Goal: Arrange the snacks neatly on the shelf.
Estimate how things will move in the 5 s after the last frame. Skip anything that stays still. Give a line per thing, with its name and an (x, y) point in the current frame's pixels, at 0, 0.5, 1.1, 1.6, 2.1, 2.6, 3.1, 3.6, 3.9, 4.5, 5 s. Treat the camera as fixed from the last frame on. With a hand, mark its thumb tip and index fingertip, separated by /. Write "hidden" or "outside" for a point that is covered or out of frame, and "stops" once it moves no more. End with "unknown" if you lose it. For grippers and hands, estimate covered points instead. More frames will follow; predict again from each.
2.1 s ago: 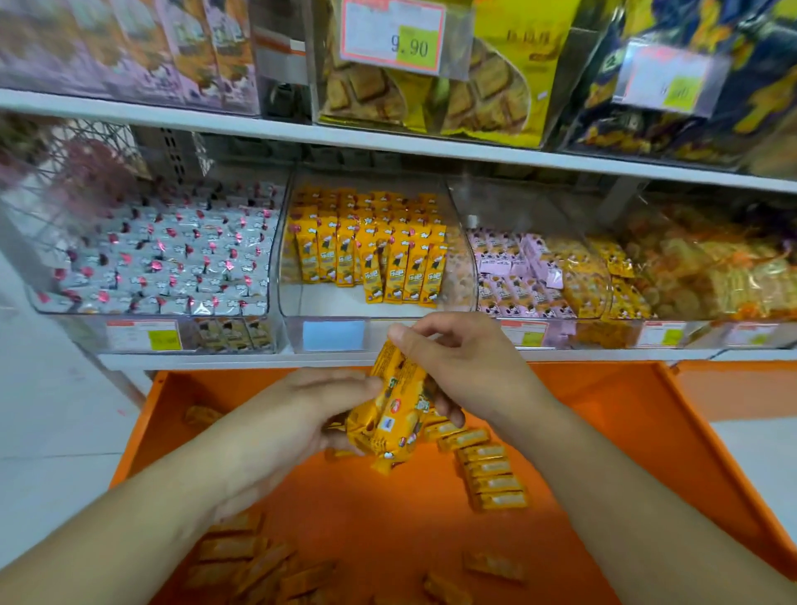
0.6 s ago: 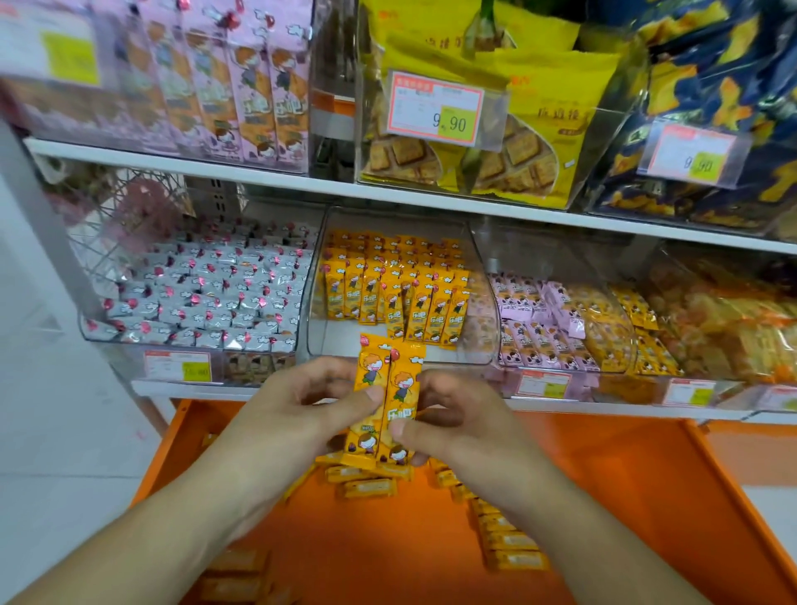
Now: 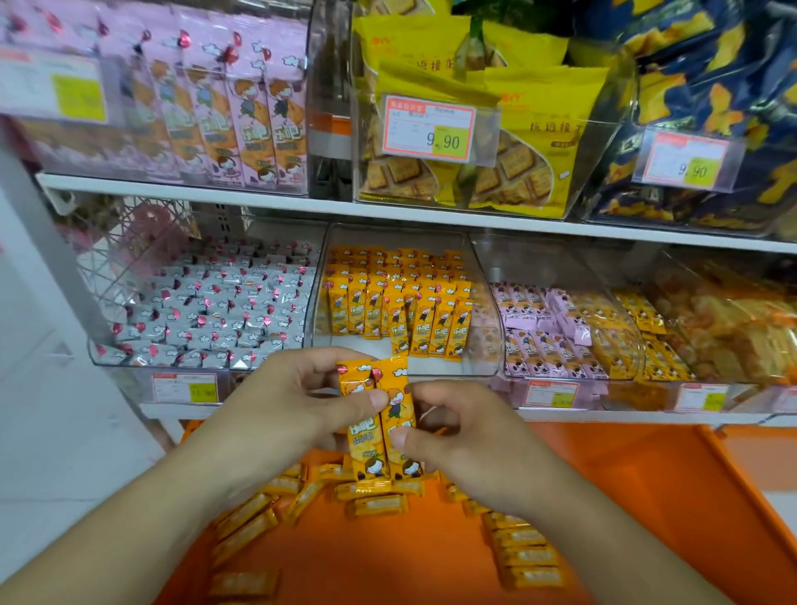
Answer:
pair of yellow snack bars: (381, 420) (365, 334) (376, 313) (375, 320) (357, 332) (348, 336) (375, 319) stops
yellow snack bar: (398, 324) (398, 324) (398, 324) (398, 324) (383, 349) (378, 349) (408, 313) (408, 314) (410, 318) (410, 318) (407, 324)
left hand: (383, 400)/(389, 375) (387, 320)/(373, 301) (391, 310)/(383, 287) (389, 315)/(383, 288) (371, 325)/(369, 297) (360, 328)/(355, 301) (389, 313)/(384, 286) (394, 306)/(386, 281) (389, 316)/(385, 287) (367, 308)/(376, 290) (365, 310)/(374, 275)
right hand: (391, 430)/(378, 414) (441, 337)/(417, 300) (425, 326)/(407, 312) (409, 341)/(401, 323) (411, 367)/(387, 348) (387, 377)/(381, 345) (403, 316)/(406, 290) (405, 311)/(408, 289) (406, 314)/(410, 289) (410, 317)/(415, 292) (405, 326)/(413, 287)

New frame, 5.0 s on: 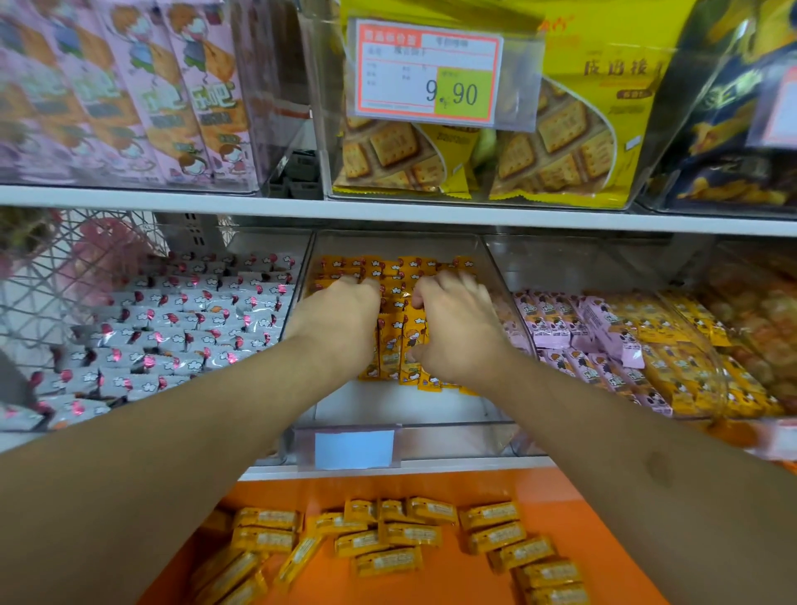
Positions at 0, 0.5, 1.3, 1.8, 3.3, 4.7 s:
pair of yellow snack bars: hidden hidden hidden outside (413, 546) (346, 325)
left hand: (358, 336)/(367, 292) (370, 485)/(374, 451) outside outside outside/(394, 595) (326, 323)/(325, 285)
right hand: (409, 353)/(417, 304) (422, 482)/(432, 432) outside outside (408, 559)/(405, 526) (344, 321)/(344, 293)

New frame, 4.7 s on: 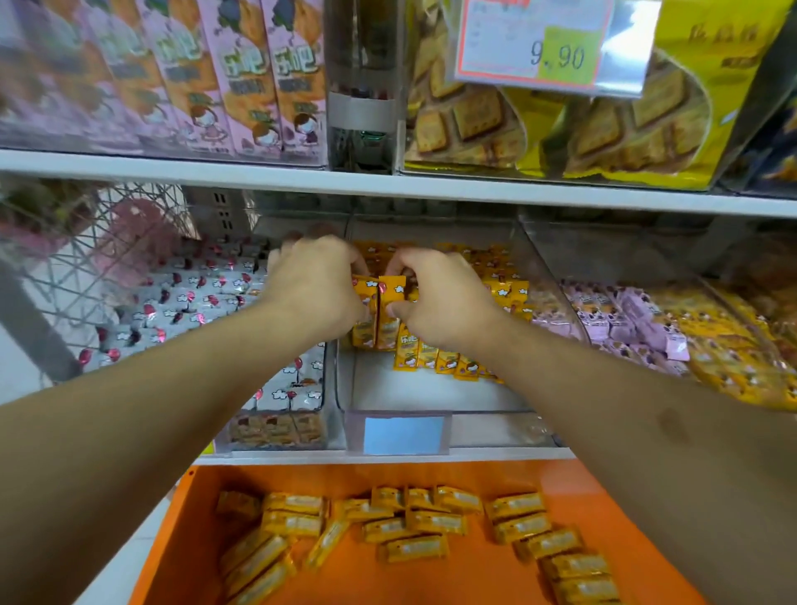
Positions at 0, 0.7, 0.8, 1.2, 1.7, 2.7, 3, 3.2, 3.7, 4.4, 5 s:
pair of yellow snack bars: (379, 312) (374, 323) (375, 322) (373, 332) stops
left hand: (368, 308)/(367, 270) (360, 307)/(367, 288) (365, 303)/(369, 284) (358, 298)/(357, 251) (355, 299)/(356, 252) (344, 389)/(341, 335) outside/(334, 599) outside outside outside (402, 521)/(428, 510)
right hand: (387, 306)/(387, 278) (381, 324)/(383, 285) (371, 322)/(374, 280) (371, 329)/(363, 297) (375, 347)/(396, 259) (429, 411)/(455, 330) outside/(441, 560) outside outside outside (444, 567)/(440, 521)

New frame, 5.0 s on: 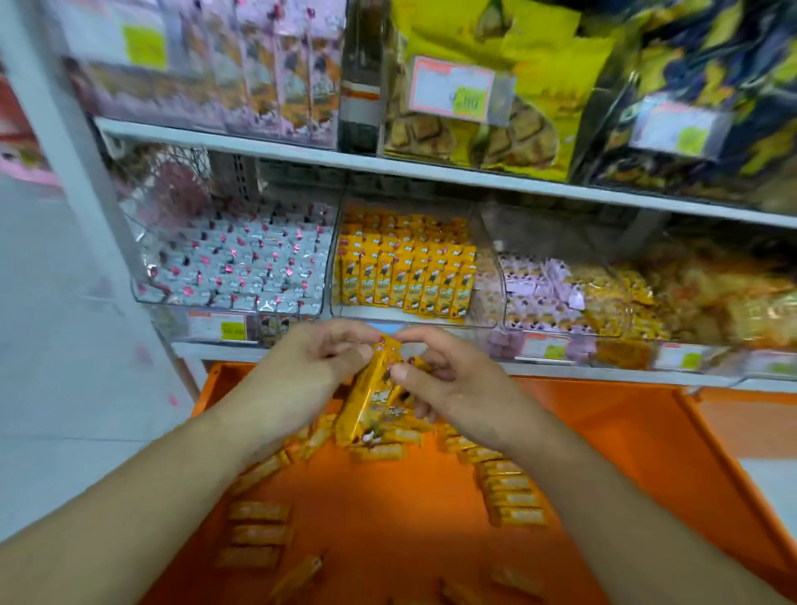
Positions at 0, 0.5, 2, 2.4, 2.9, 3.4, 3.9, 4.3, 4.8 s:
pair of yellow snack bars: (371, 392) (399, 386) (462, 279) (459, 303) (459, 301) (457, 296) stops
left hand: (370, 351)/(384, 346) (380, 339)/(394, 350) (480, 272)/(468, 259) (469, 299)/(468, 275) (467, 311)/(471, 252) (467, 314)/(456, 240) (465, 314)/(458, 242) (467, 313)/(457, 240) (457, 298)/(460, 261)
right hand: (390, 370)/(389, 345) (405, 338)/(409, 344) (508, 290)/(509, 264) (503, 300)/(500, 282) (503, 300)/(501, 282) (492, 307)/(500, 291) stops

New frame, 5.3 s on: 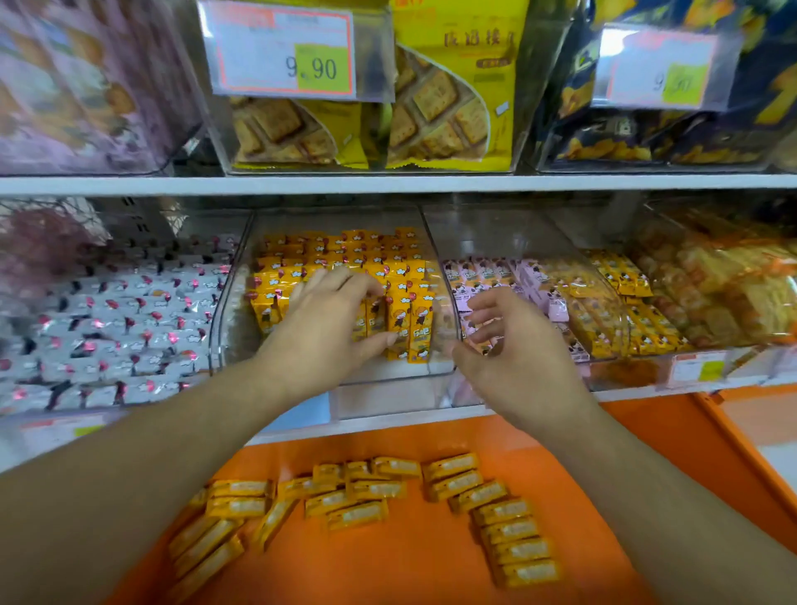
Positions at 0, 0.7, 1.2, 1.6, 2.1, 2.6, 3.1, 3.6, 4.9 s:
pair of yellow snack bars: hidden hidden hidden (323, 538) (309, 513) (297, 493) (310, 453) (318, 408) (363, 332)
left hand: (395, 336)/(383, 292) (265, 568)/(260, 529) (305, 517)/(306, 490) (273, 524)/(277, 516) (266, 559)/(265, 511) (269, 486)/(278, 469) (287, 498)/(302, 459) (306, 425)/(310, 352) (356, 323)/(350, 299)
right hand: (449, 340)/(467, 307) (357, 561)/(359, 516) (365, 541)/(364, 499) (356, 553)/(362, 529) (343, 485)/(333, 458) (321, 437)/(292, 439) (339, 417)/(337, 385) (322, 435)/(323, 386) (384, 317)/(379, 298)

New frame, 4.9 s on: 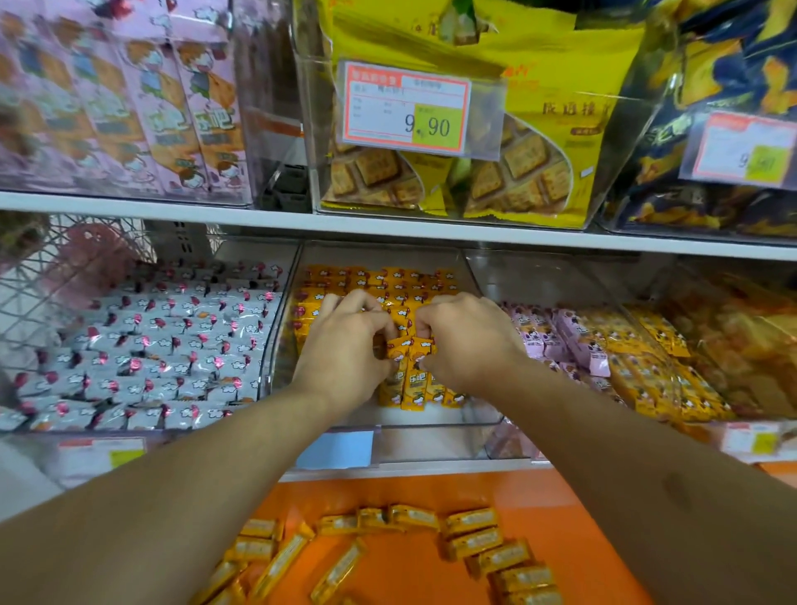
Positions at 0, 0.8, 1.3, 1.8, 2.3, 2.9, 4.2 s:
yellow snack bar: outside outside outside outside outside outside (392, 553)
yellow snack bar: (281, 563) (281, 563) (281, 563) (283, 560) (285, 557) (294, 579) (346, 551)
left hand: (398, 362)/(395, 337) (400, 377)/(398, 323) (405, 385)/(402, 325) outside/(337, 587) outside/(285, 557) (294, 601)/(290, 566) (377, 539)/(362, 507)
right hand: (427, 358)/(426, 339) (414, 374)/(419, 323) (435, 379)/(451, 324) outside/(422, 584) outside outside (378, 502)/(383, 488)

